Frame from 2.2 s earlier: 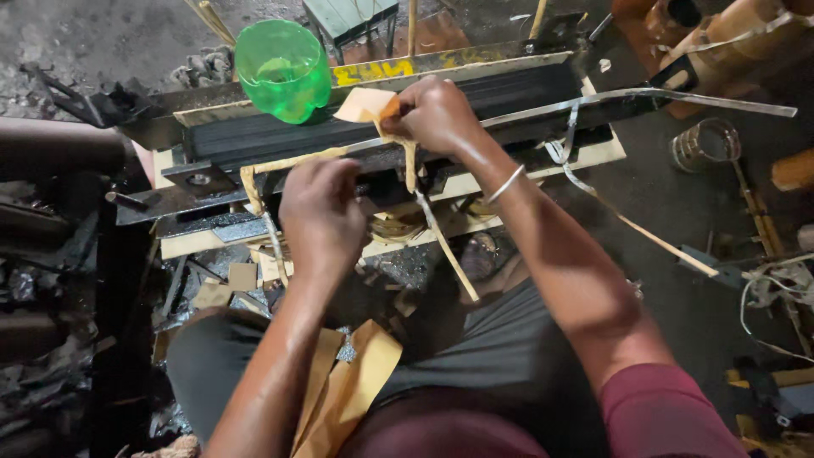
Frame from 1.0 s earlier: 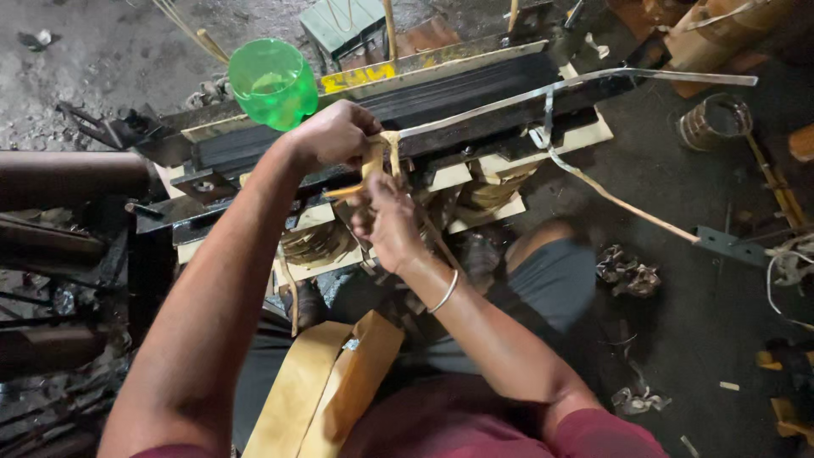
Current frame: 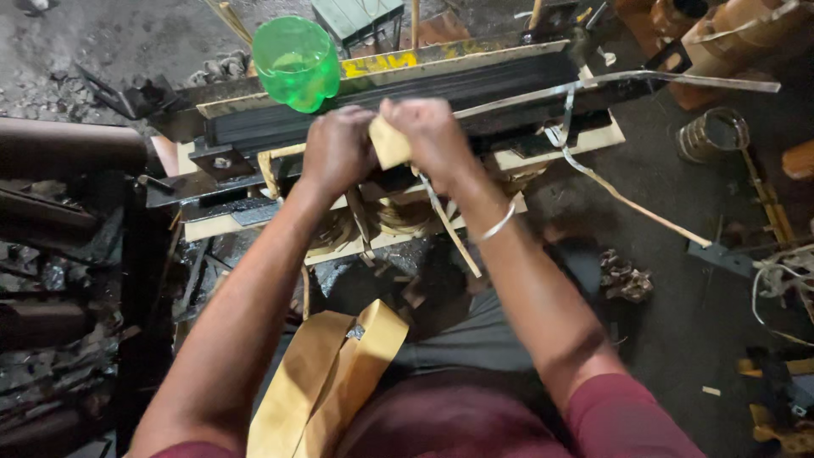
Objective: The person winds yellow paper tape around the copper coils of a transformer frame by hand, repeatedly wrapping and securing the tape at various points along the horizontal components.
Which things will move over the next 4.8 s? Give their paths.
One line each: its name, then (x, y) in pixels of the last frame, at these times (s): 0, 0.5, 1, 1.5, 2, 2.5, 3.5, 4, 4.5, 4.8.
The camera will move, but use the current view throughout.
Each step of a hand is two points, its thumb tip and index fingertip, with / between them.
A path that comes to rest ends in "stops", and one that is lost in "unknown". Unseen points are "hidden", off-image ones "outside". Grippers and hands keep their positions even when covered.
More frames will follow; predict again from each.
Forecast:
short yellow paper tape strip: (389, 142) (361, 84) (375, 134) (376, 150) (362, 132) (342, 108) (375, 142) (372, 146) (363, 111) (356, 104)
left hand: (375, 142)/(378, 127) (368, 112)/(360, 117) (377, 166)/(350, 143) (371, 160)/(370, 166) (346, 124)/(355, 126) (354, 157)/(358, 128) (359, 148)/(373, 130) (355, 144)/(365, 121) (355, 128)/(336, 102) (362, 122)/(344, 128)
right hand: (389, 107)/(397, 137) (394, 133)/(380, 116) (392, 140)/(367, 118) (391, 146)/(359, 115) (380, 126)/(372, 122) (368, 117)/(371, 124) (377, 149)/(385, 135) (371, 147)/(376, 158) (372, 98)/(363, 117) (371, 70)/(369, 113)

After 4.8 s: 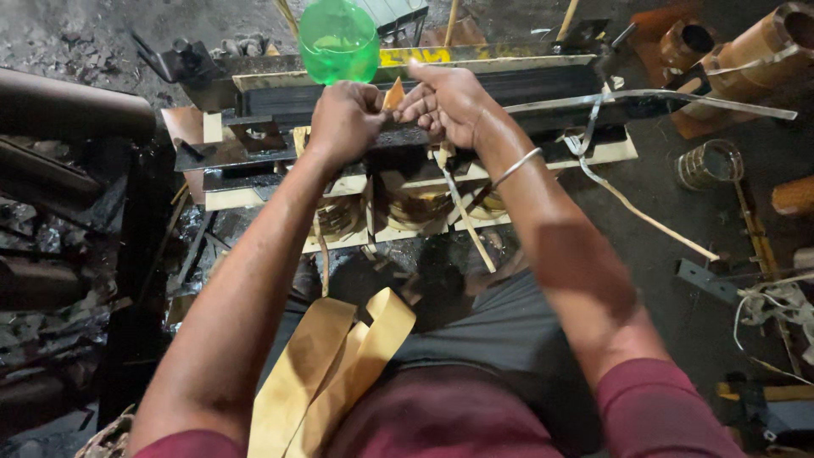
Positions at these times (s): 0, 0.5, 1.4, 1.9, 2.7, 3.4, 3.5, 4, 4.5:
short yellow paper tape strip: (393, 97) (390, 112) (389, 136) (394, 131) (389, 132) (385, 134) stops
left hand: (397, 115)/(377, 118) (386, 105)/(372, 107) (383, 130)/(388, 133) (384, 132)/(384, 133) (376, 132)/(374, 136) (387, 137)/(374, 123) (387, 137)/(375, 122) (389, 145)/(373, 121) (318, 138)/(366, 129)
right hand: (412, 65)/(404, 107) (404, 119)/(391, 105) (404, 127)/(393, 115) (406, 130)/(385, 116) (359, 77)/(345, 68) (368, 73)/(338, 63) (378, 70)/(337, 65) (366, 67)/(351, 37) (424, 157)/(400, 141)

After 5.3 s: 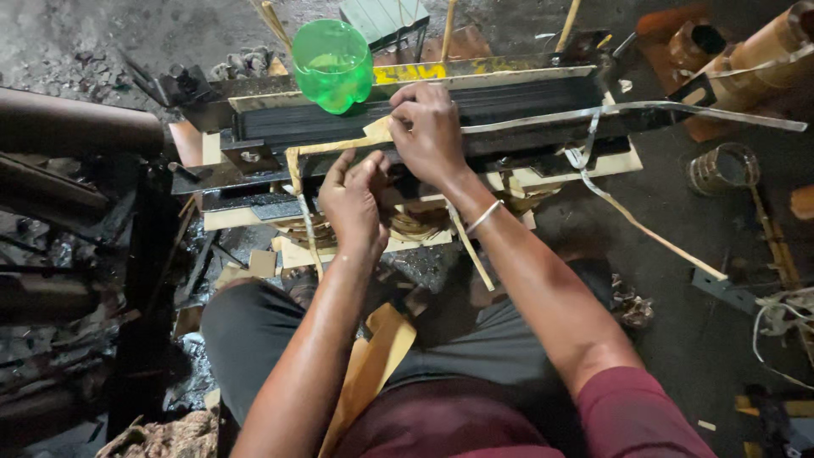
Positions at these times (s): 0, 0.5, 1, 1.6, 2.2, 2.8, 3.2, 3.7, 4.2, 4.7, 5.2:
short yellow paper tape strip: (380, 130) (390, 140) (406, 137) (389, 133) (373, 134) (383, 134) (383, 142) (383, 142) (383, 142) (383, 142) hidden
folded bundle of yellow paper tape: (374, 361) (374, 361) (374, 361) (374, 361) (374, 361) (374, 361) (374, 361) (374, 361) (349, 371) (329, 375) (306, 387)
left hand: (368, 160)/(356, 147) (371, 134)/(354, 123) (371, 133)/(377, 152) (358, 127)/(358, 142) (364, 134)/(363, 141) (352, 153)/(373, 161) (369, 184)/(386, 191) (376, 190)/(391, 197) (378, 366)/(364, 326) (375, 348)/(364, 334) (388, 355)/(381, 335)
right hand: (391, 122)/(397, 126) (378, 138)/(397, 134) (394, 135)/(397, 137) (394, 141)/(388, 133) (376, 131)/(382, 137) (377, 131)/(384, 131) (366, 102)/(382, 119) (353, 120)/(383, 149) (446, 293)/(446, 282) (399, 337)/(394, 311) (403, 333)/(397, 292)

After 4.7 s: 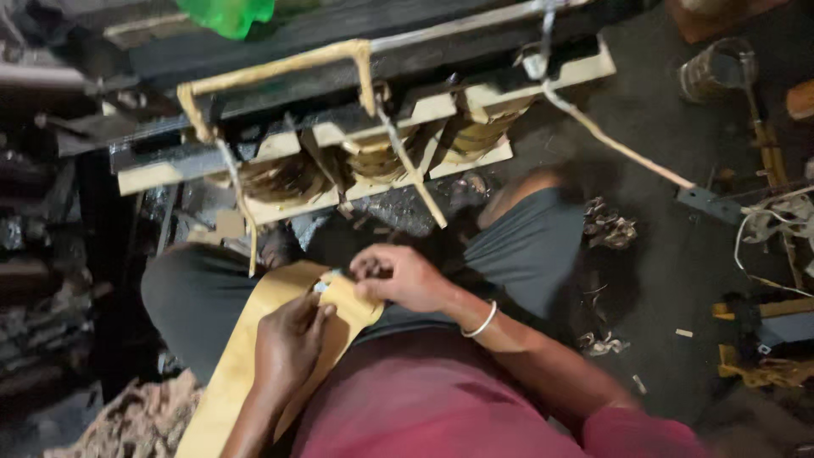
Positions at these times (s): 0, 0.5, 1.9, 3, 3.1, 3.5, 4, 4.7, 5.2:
folded bundle of yellow paper tape: (280, 337) (259, 351) (248, 335) (255, 324) (254, 323) (264, 338) (313, 322) stops
long yellow paper tape strip: hidden (350, 282) (451, 264) (472, 306) (469, 299) (489, 261) (580, 228) (636, 273) (457, 307)
left hand: (332, 304)/(321, 291) (345, 310)/(337, 290) (332, 373)/(322, 345) (319, 390)/(313, 362) (320, 391)/(312, 358) (311, 380)/(291, 369) (300, 333)/(280, 321) (549, 295)/(540, 278) (469, 290)/(443, 282)
right hand: (359, 290)/(354, 263) (365, 285)/(355, 243) (572, 198)/(585, 179) (563, 187)/(571, 169) (552, 186)/(560, 168) (486, 187)/(490, 169) (478, 163)/(479, 147) (740, 198)/(749, 181) (465, 285)/(468, 272)

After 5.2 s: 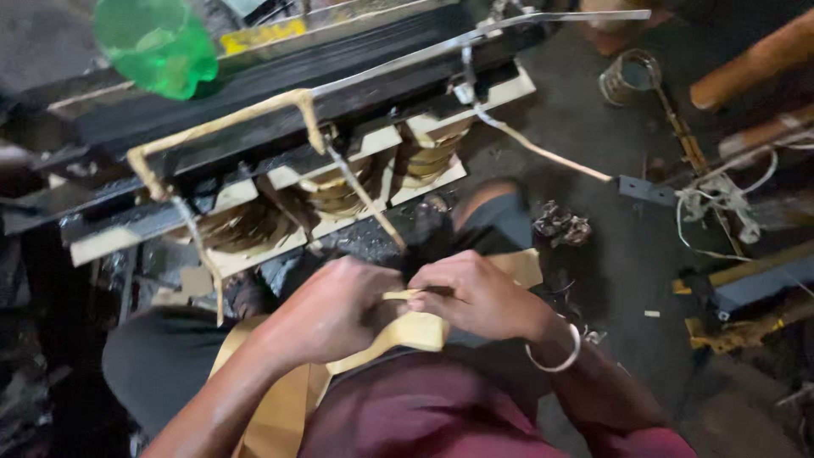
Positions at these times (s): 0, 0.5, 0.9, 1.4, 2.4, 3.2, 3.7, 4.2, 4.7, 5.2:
long yellow paper tape strip: (401, 328) (385, 352) (356, 315) (289, 267) (229, 203) (208, 268) (212, 257) (287, 189) (366, 195) (385, 180)
short torn yellow paper tape piece: hidden hidden (488, 304) (561, 329) (487, 327) (483, 338) stops
left hand: (408, 310)/(383, 306) (403, 311)/(394, 330) (360, 252)/(368, 266) (247, 206)/(266, 216) (156, 214)/(142, 176) (76, 158)/(57, 124) (31, 169)/(4, 124) outside (77, 237)/(81, 228) (130, 204)/(131, 218)
right hand: (405, 306)/(408, 292) (417, 321)/(418, 316) (488, 270)/(483, 273) (559, 320)/(534, 290) (452, 307)/(454, 252) (384, 312)/(361, 262) (440, 301)/(368, 293) (521, 168)/(521, 174) (555, 155)/(556, 151) (578, 147)/(578, 154)

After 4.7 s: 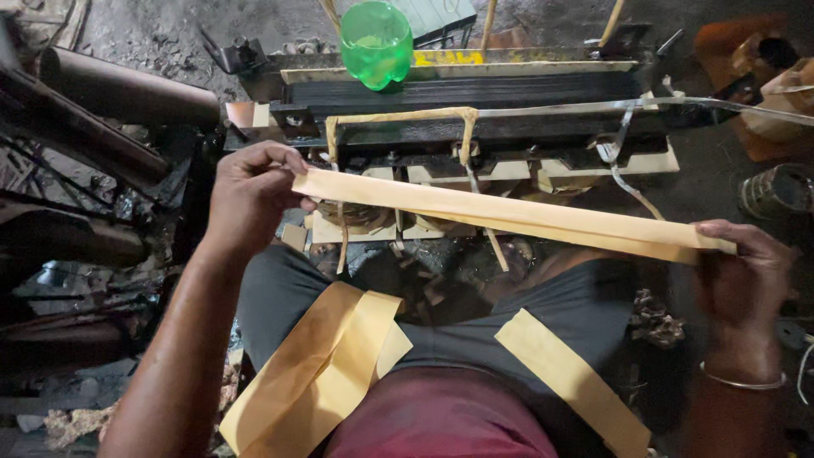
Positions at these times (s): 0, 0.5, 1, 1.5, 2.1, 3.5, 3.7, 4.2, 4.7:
long yellow paper tape strip: (502, 214) (523, 207) (527, 220) (526, 219) (518, 216) (457, 258) (462, 259) (446, 239) (410, 227)
left hand: (291, 173)/(298, 167) (330, 161)/(324, 171) (336, 190)/(349, 185) (323, 197)/(340, 195) (341, 190)/(343, 181) (375, 203)/(375, 204) (378, 208)/(374, 210) (335, 185)/(329, 183) (261, 156)/(256, 159)
right hand: (693, 237)/(696, 233) (724, 238)/(721, 244) (729, 243)/(729, 240) (730, 241)/(732, 249) (753, 233)/(752, 208) (395, 225)/(394, 227) (400, 229)/(397, 229) (458, 238)/(456, 240) (555, 271)/(553, 272)

